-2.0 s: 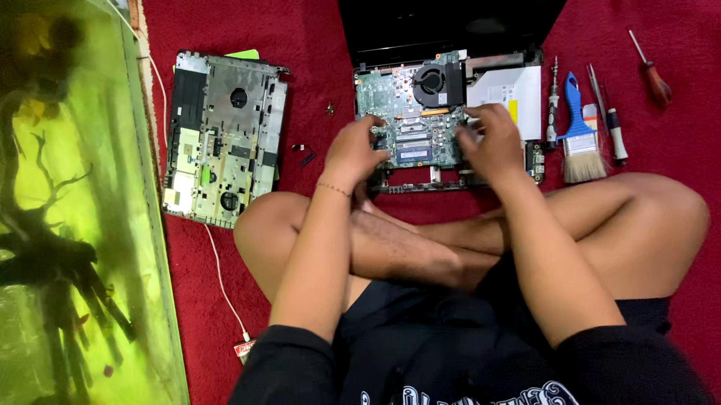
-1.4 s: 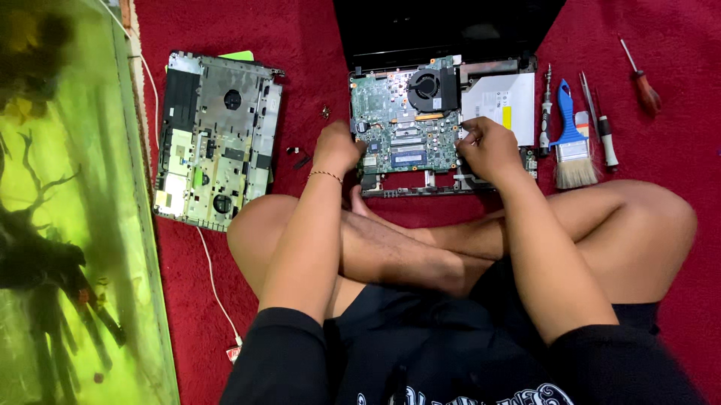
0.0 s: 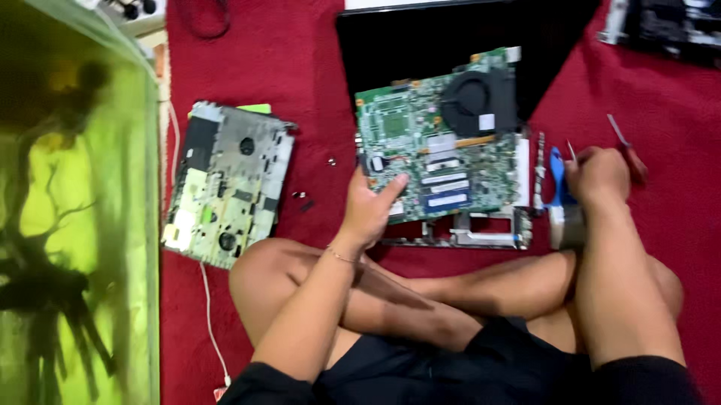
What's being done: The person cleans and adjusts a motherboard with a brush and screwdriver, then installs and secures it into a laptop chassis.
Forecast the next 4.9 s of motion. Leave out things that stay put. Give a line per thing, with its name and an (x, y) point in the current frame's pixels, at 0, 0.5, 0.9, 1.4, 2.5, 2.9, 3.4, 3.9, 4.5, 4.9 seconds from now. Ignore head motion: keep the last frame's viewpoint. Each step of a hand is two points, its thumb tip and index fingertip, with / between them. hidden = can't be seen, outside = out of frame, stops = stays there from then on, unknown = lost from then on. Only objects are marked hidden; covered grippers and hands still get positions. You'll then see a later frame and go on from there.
green laptop motherboard with fan: (439, 139) (439, 132) (435, 137) (446, 157) (446, 130) (454, 136) (450, 139) (450, 187) (440, 179) (464, 191)
metal tweezers: (573, 155) (570, 158) (567, 153) (564, 153) (536, 255) (452, 264) (433, 264) (556, 186) (525, 226) (493, 224)
small wireless card with white label: (395, 209) (390, 208) (384, 214) (402, 215) (398, 205) (399, 218) (396, 220) (373, 224) (392, 122) (420, 142)
left hand: (403, 175)/(395, 158) (392, 168)/(388, 148) (381, 172)/(382, 155) (412, 181)/(401, 165) (390, 159)/(388, 151) (376, 166)/(385, 162) (367, 174)/(390, 168) (385, 177)/(396, 183) (388, 178)/(379, 162) (429, 193)/(417, 178)
right hand: (566, 162)/(575, 164) (563, 165)/(579, 163) (563, 154)/(568, 171) (555, 158)/(559, 160) (520, 269)/(494, 215) (429, 248)/(446, 244) (411, 234)/(423, 240) (495, 171)/(556, 103) (514, 187)/(515, 207) (466, 187)/(485, 181)

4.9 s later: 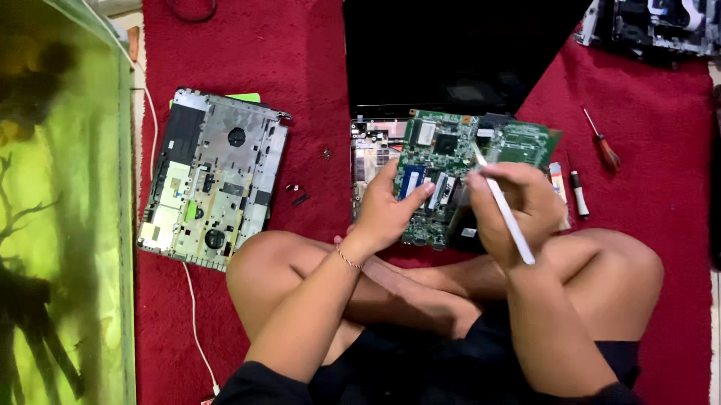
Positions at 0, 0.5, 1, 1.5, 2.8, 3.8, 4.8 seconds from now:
green laptop motherboard with fan: (467, 180) (483, 185) (481, 183) (474, 178) (463, 170) (466, 175) (461, 171)
metal tweezers: (504, 208) (492, 193) (487, 191) (484, 191) (469, 183) (480, 172) (476, 171)
small wireless card with white label: (424, 133) (433, 143) (431, 143) (432, 147) (413, 135) (405, 129) (408, 129)
left hand: (433, 183)/(420, 169) (442, 191)/(433, 173) (441, 190)/(432, 171) (440, 188)/(430, 171) (419, 186)/(409, 170) (412, 184)/(399, 163) (422, 174)/(410, 164)
right hand: (472, 175)/(490, 168) (469, 159)/(485, 172) (467, 160)/(481, 173) (468, 152)/(478, 171) (446, 149)/(462, 156) (452, 145)/(458, 146) (451, 142)/(455, 144)

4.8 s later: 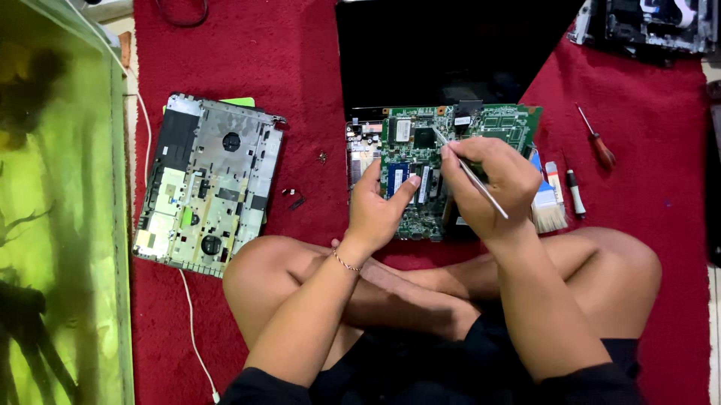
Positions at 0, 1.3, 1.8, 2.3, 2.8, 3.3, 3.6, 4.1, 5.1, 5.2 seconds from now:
green laptop motherboard with fan: (455, 172) (415, 171) (418, 143) (430, 149) (431, 179) (441, 182) (443, 184) (446, 186) (439, 190) (439, 192)
metal tweezers: (470, 172) (541, 171) hidden hidden hidden hidden hidden hidden hidden hidden
black and silver precision screwdriver: hidden (511, 169) (515, 158) (510, 162) (486, 163) (491, 163) (490, 159) (489, 161) (488, 149) (481, 149)
small wireless card with white label: (401, 130) (375, 134) (362, 121) (372, 128) (384, 138) (400, 144) stops
left hand: (416, 176)/(404, 166) (381, 181)/(373, 172) (392, 160)/(383, 156) (395, 164)/(393, 152) (396, 158)/(397, 155) (398, 155)/(408, 144) (399, 155)/(408, 142) (402, 157)/(411, 143) (403, 161)/(413, 144) (403, 160)/(408, 138)
right hand: (445, 144)/(448, 146) (579, 166)/(575, 161) (510, 176)/(525, 176) (522, 175)/(520, 148) (481, 163)/(505, 162) (484, 161)/(504, 162) (484, 157)/(506, 157) (483, 157)/(504, 158) (477, 153)/(511, 151) (473, 156)/(504, 160)

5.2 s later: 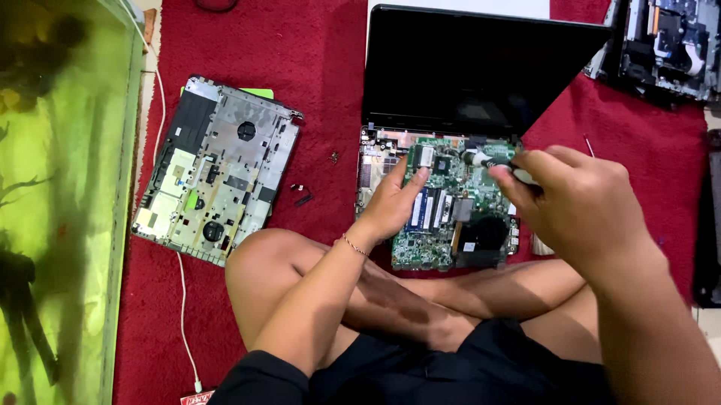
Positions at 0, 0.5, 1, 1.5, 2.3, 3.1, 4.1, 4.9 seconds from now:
green laptop motherboard with fan: (455, 204) (450, 198) (447, 197) (449, 196) (448, 195) (423, 192) (412, 196) (412, 196)
black and silver precision screwdriver: (505, 166) (495, 158) (488, 149) (492, 146) (495, 148) (531, 179) (481, 189) (585, 158)
small wireless card with white label: (425, 156) (422, 152) (419, 149) (420, 148) (416, 146) (397, 149) hidden (381, 159)
left hand: (425, 168)/(429, 148) (421, 162)/(422, 141) (419, 160)/(422, 139) (418, 159)/(422, 141) (417, 156)/(421, 142) (396, 152)/(400, 145) (433, 172)/(435, 162) (442, 183)/(445, 181)
right hand: (497, 173)/(528, 180) (479, 174)/(504, 133) (482, 150)/(500, 108) (493, 144)/(504, 122) (498, 157)/(509, 143) (544, 181)/(551, 183) (496, 189)/(496, 187) (572, 159)/(575, 159)

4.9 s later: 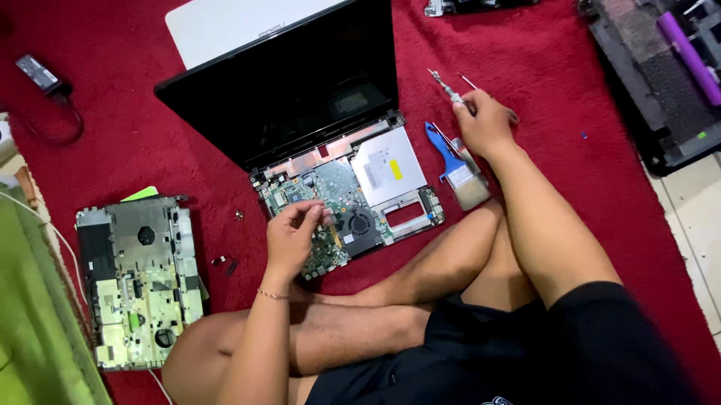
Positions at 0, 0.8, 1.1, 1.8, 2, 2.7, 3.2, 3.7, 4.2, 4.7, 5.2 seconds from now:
black and silver precision screwdriver: (460, 102) (425, 138) stops
blue-handled paintbrush: (456, 168) (449, 160) (455, 144) (278, 195) (290, 192) (289, 181) (399, 185) (368, 206) (372, 196) (380, 199) (397, 164)
small wireless card with white label: (278, 199) (278, 199) (278, 199) hidden hidden hidden hidden hidden (318, 216) (310, 204) (309, 211)
left hand: (319, 206)/(322, 202) (282, 196)/(291, 209) (235, 201)/(241, 201) (305, 245)/(302, 243) (299, 240)/(298, 243) (299, 241)/(299, 240) (250, 237)/(260, 235) (247, 241)/(254, 240) (307, 215)/(308, 202) (307, 210)/(298, 195) (304, 218)/(296, 197)
right hand: (456, 106)/(461, 103) (440, 162)/(459, 151) (455, 139)/(461, 132) (279, 211)/(282, 193) (292, 206)/(293, 186) (285, 203)/(295, 177) (380, 193)/(380, 180) (356, 214)/(360, 197) (354, 195)/(351, 192) (352, 202)/(358, 182) (383, 155)/(398, 137)

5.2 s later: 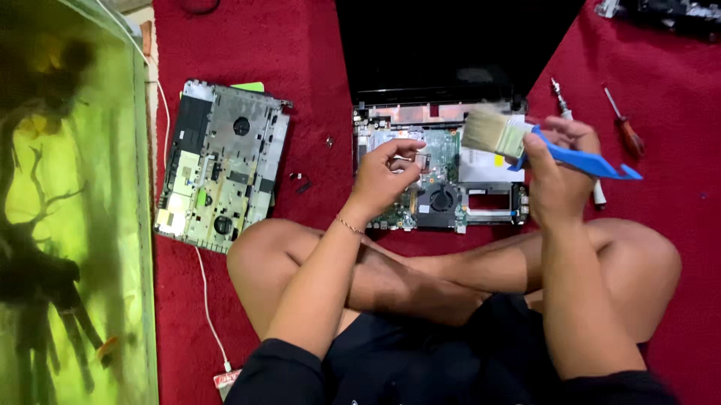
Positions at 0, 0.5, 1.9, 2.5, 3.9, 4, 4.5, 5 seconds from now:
black and silver precision screwdriver: (569, 121) (569, 121) (569, 121) (569, 121) (510, 113) (458, 159) (381, 176) (429, 147)
blue-handled paintbrush: (541, 146) (493, 165) (509, 149) (595, 116) (514, 161) stops
small wireless card with white label: (419, 162) hidden hidden (423, 148) (287, 105) (281, 105) hidden hidden
left hand: (418, 165)/(419, 143) (423, 169)/(421, 158) (421, 160)/(425, 163) (424, 153)/(422, 144) (287, 113)/(275, 87) (282, 111)/(269, 89) (324, 150)/(336, 151) (356, 131)/(360, 113)
right hand: (530, 132)/(551, 121) (469, 161)/(484, 154) (481, 144)/(494, 139) (571, 122)/(588, 131) (531, 140)/(529, 115) (454, 164)/(460, 150) (378, 181)/(383, 173) (459, 150)/(467, 149)

